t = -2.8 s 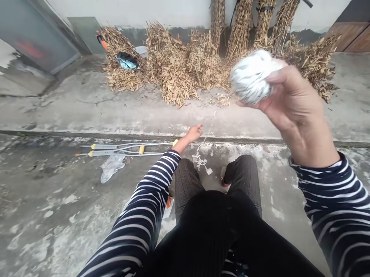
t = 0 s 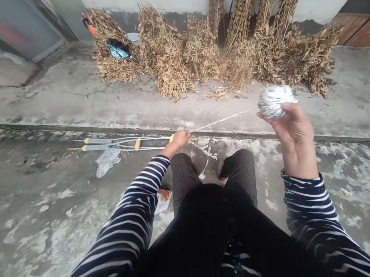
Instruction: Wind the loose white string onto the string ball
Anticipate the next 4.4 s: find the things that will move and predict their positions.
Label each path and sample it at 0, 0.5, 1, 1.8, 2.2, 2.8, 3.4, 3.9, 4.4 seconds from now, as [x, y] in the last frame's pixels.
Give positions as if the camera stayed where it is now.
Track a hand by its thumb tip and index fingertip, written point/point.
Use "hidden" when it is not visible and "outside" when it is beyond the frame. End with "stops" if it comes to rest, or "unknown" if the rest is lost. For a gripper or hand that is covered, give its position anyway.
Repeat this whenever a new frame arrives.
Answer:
white string ball: [276, 102] [289, 110] [264, 118] [243, 121] [258, 113] [242, 115] [292, 81] [313, 74] [351, 62]
loose white string: [201, 148] [174, 125] [197, 151] [203, 164] [202, 165] [202, 161] [200, 157] [192, 127] [201, 132]
left hand: [191, 133]/[189, 139] [188, 68]/[191, 78] [184, 130]/[183, 134] [235, 128]/[235, 133] [232, 135]/[230, 142] [236, 128]/[235, 128] [202, 138]/[201, 144] [205, 91]/[206, 96] [185, 94]/[190, 95]
right hand: [278, 105]/[284, 96] [296, 115]/[296, 106] [269, 119]/[267, 116] [249, 120]/[247, 118] [265, 112]/[259, 104] [250, 108]/[241, 107] [308, 76]/[298, 68] unknown

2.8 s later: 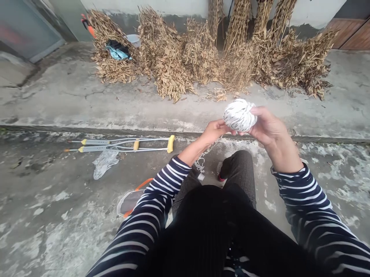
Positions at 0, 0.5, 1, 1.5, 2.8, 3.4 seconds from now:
white string ball: [240, 115] [288, 83] [308, 76] [342, 65] [264, 89] [234, 116]
loose white string: [201, 162] [198, 158] [191, 127] [199, 133] [204, 163] [204, 165]
left hand: [234, 128]/[233, 128] [201, 138]/[200, 145] [203, 92]/[204, 97] [184, 95]/[189, 96] [209, 139]/[208, 144] [213, 136]/[209, 143]
right hand: [248, 108]/[239, 108] [303, 78]/[294, 70] unknown

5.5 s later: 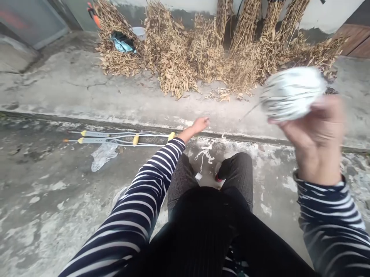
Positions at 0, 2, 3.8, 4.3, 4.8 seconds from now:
loose white string: [205, 151] [211, 165] [217, 159] [211, 147] [206, 136]
left hand: [211, 124]/[211, 121] [210, 132]/[212, 135] [201, 138]/[203, 139] unknown

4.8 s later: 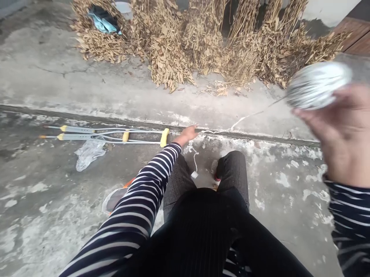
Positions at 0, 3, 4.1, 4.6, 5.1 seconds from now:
white string ball: [317, 85] [357, 108] [328, 90] [299, 102] [261, 117]
loose white string: [202, 134] [173, 135] [201, 157] [193, 154] [199, 150]
left hand: [200, 133]/[199, 126] [191, 101]/[193, 103] [210, 150]/[205, 155] [195, 125]/[193, 129] [227, 117]/[230, 109]
right hand: [298, 92]/[301, 75] outside [351, 85]/[349, 75] unknown

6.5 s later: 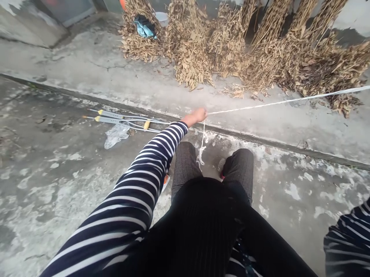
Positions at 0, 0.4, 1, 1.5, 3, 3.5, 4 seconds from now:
white string ball: hidden [346, 96] [259, 110] [235, 137] hidden hidden [275, 88]
loose white string: [202, 142] [212, 134] [219, 151] [213, 157] [212, 142] [209, 142] [205, 143]
left hand: [208, 113]/[205, 115] [225, 112]/[228, 109] [242, 134]/[237, 140] [231, 124]/[225, 131] [215, 132]/[215, 132] unknown

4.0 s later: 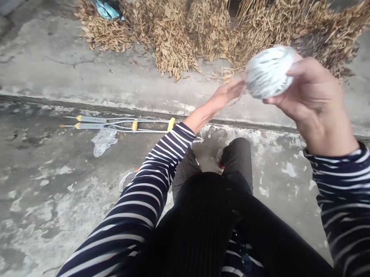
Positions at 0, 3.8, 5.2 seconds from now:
white string ball: [271, 72] [361, 146] [259, 147]
loose white string: [198, 139] [215, 113] [221, 146]
left hand: [235, 93]/[242, 90] [223, 117]/[221, 119] [234, 118]/[230, 124]
right hand: [285, 71]/[277, 53] outside [269, 155]/[254, 122]

